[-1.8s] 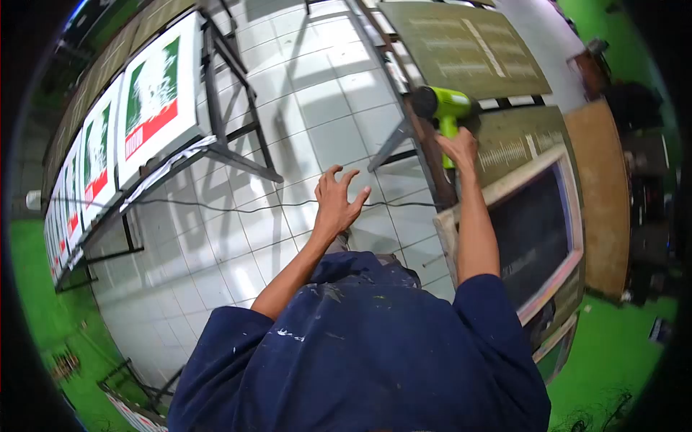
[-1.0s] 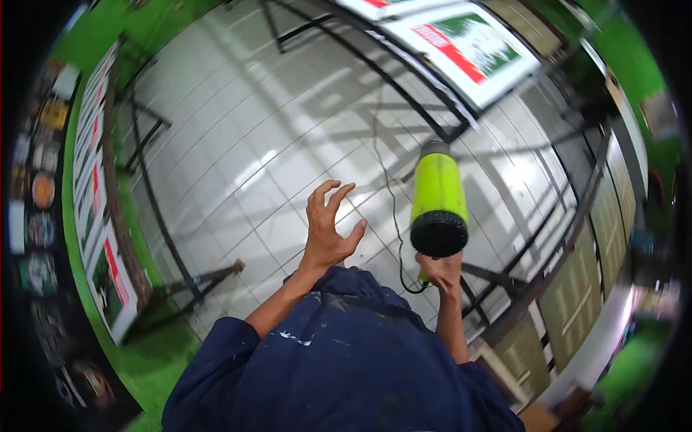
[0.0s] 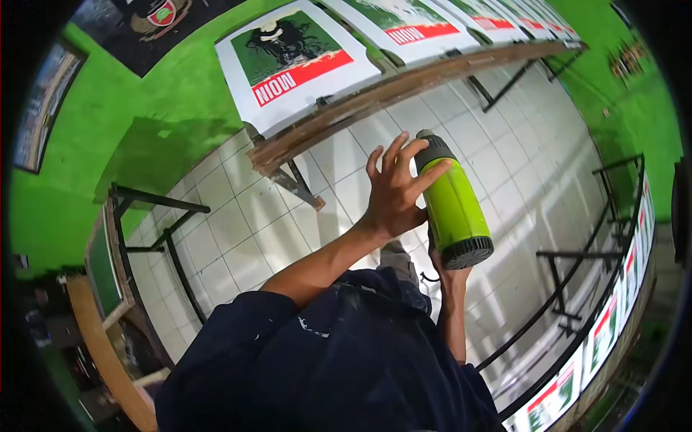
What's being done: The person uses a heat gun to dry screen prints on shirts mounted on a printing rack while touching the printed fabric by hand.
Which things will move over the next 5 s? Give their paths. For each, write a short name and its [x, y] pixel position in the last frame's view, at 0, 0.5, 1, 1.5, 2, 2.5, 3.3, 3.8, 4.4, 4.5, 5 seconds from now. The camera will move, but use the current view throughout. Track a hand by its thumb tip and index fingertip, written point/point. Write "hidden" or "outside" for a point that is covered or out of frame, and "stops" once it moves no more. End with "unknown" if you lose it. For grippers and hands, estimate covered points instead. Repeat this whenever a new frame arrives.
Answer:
lime green heat gun: [453, 203] [502, 64] outside outside outside outside outside outside outside stops
left hand: [445, 201]/[448, 166] [457, 84]/[438, 50] [419, 31]/[399, 16] [406, 20]/[386, 14] [399, 18]/[379, 13] [393, 19]/[374, 15] [388, 18]/[368, 15] [387, 19]/[368, 15] [384, 19]/[363, 16] [383, 19]/[362, 16] unknown
right hand: [430, 234]/[442, 216] [501, 77]/[505, 63] [465, 4]/outside outside outside outside outside outside outside stops

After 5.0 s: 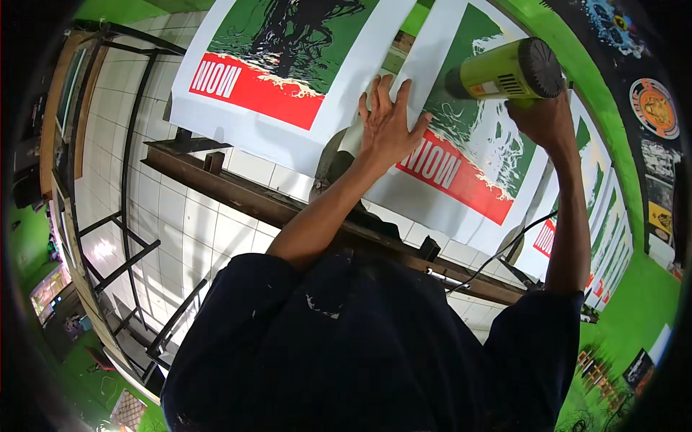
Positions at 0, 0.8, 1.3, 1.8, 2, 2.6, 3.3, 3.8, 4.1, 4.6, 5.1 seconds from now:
lime green heat gun: [506, 72] [507, 71] [496, 73] [487, 95] [487, 100] [495, 101] [496, 75] [501, 73] [506, 78] [521, 91] [522, 106]
right hand: [514, 100]/[516, 75] [519, 101]/[520, 77] [505, 105]/[506, 78] [497, 124]/[497, 95] [497, 127]/[495, 98] [506, 131]/[504, 107] [508, 109]/[507, 88] [512, 103]/[512, 78] [517, 112]/[517, 85] [533, 119]/[534, 92] [533, 136]/[533, 108]

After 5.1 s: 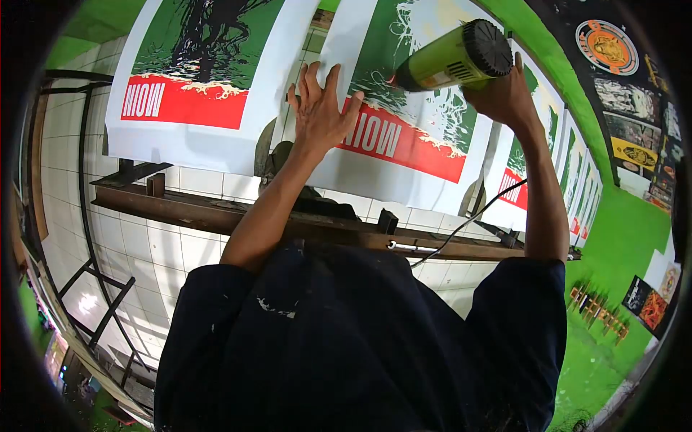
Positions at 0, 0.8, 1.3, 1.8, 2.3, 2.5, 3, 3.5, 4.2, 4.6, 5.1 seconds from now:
lime green heat gun: [455, 58] [461, 72] [463, 81] [458, 86] [443, 62] [420, 56] [457, 41] [461, 40] [457, 25] [456, 13] [461, 15]
right hand: [473, 86]/[468, 57] [471, 100]/[471, 74] [472, 110]/[471, 83] [469, 110]/[468, 84] [454, 90]/[452, 64] [437, 90]/[434, 61] [470, 71]/[468, 48] [474, 71]/[474, 45] [473, 54]/[472, 34] [469, 38]/[473, 26] [474, 44]/[474, 28]

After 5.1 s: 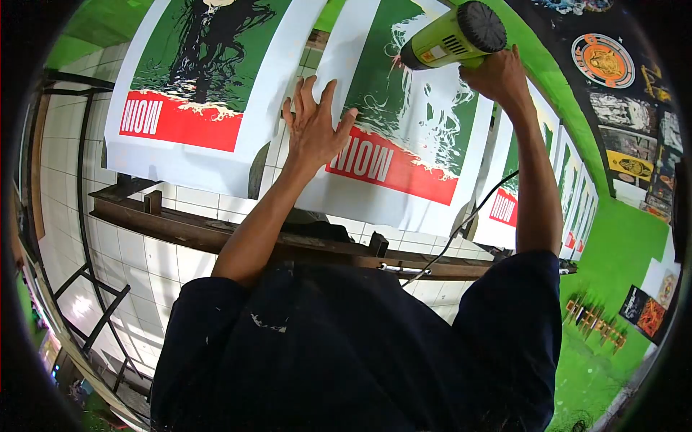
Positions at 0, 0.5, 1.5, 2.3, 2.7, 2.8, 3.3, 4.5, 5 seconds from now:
lime green heat gun: [454, 38] [461, 59] [468, 66] [427, 36] [422, 26] [426, 25] [434, 26] [453, 32] [445, 20]
right hand: [467, 67]/[468, 51] [476, 90]/[475, 68] [480, 95]/[480, 71] [446, 63]/[441, 36] [438, 57]/[434, 34] [442, 55]/[438, 33] [451, 56]/[450, 34] [469, 60]/[469, 46] [459, 48]/[462, 33]

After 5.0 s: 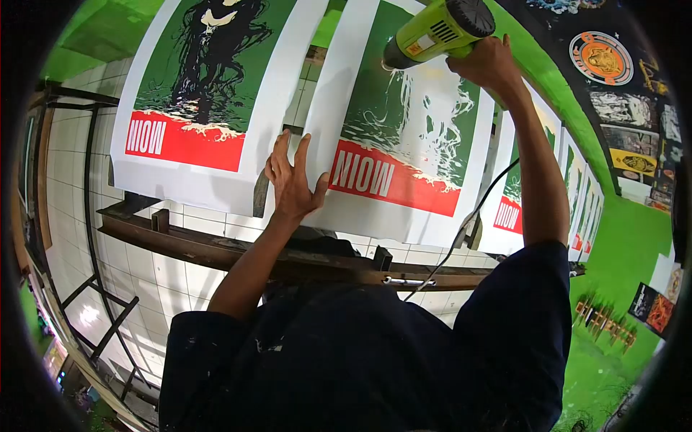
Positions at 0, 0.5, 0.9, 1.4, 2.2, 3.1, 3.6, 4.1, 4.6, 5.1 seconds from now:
lime green heat gun: [439, 31] [439, 33] [437, 31] [421, 17] [417, 7] [432, 8] [440, 11] [449, 32] [457, 63] [461, 77]
right hand: [455, 60]/[457, 44] [457, 59]/[460, 43] [453, 58]/[456, 40] [439, 46]/[439, 28] [437, 33]/[440, 23] [450, 37]/[453, 30] [457, 39]/[462, 27] [466, 62]/[466, 46] [477, 88]/[472, 66] [480, 106]/[473, 80]

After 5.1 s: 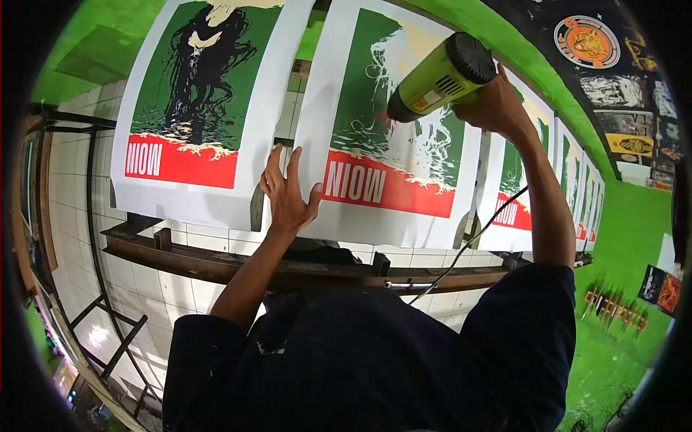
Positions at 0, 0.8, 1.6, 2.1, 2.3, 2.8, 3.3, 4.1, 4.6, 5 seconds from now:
lime green heat gun: [442, 78] [398, 10] outside outside outside outside outside outside outside outside
left hand: [320, 182]/[296, 149] [314, 154]/[282, 123] [322, 159]/[291, 127] [321, 160]/[290, 126] [322, 159]/[289, 126] [319, 158]/[289, 126] [319, 158]/[289, 126] [321, 160]/[292, 127] [319, 163]/[293, 126] [316, 165]/[294, 126]
right hand: [464, 104]/[455, 79] [418, 37]/[420, 25] [415, 27]/[417, 13] [414, 22]/[417, 7] [412, 20]/[416, 5] [415, 16]/[421, 3] [412, 8]/outside outside outside outside

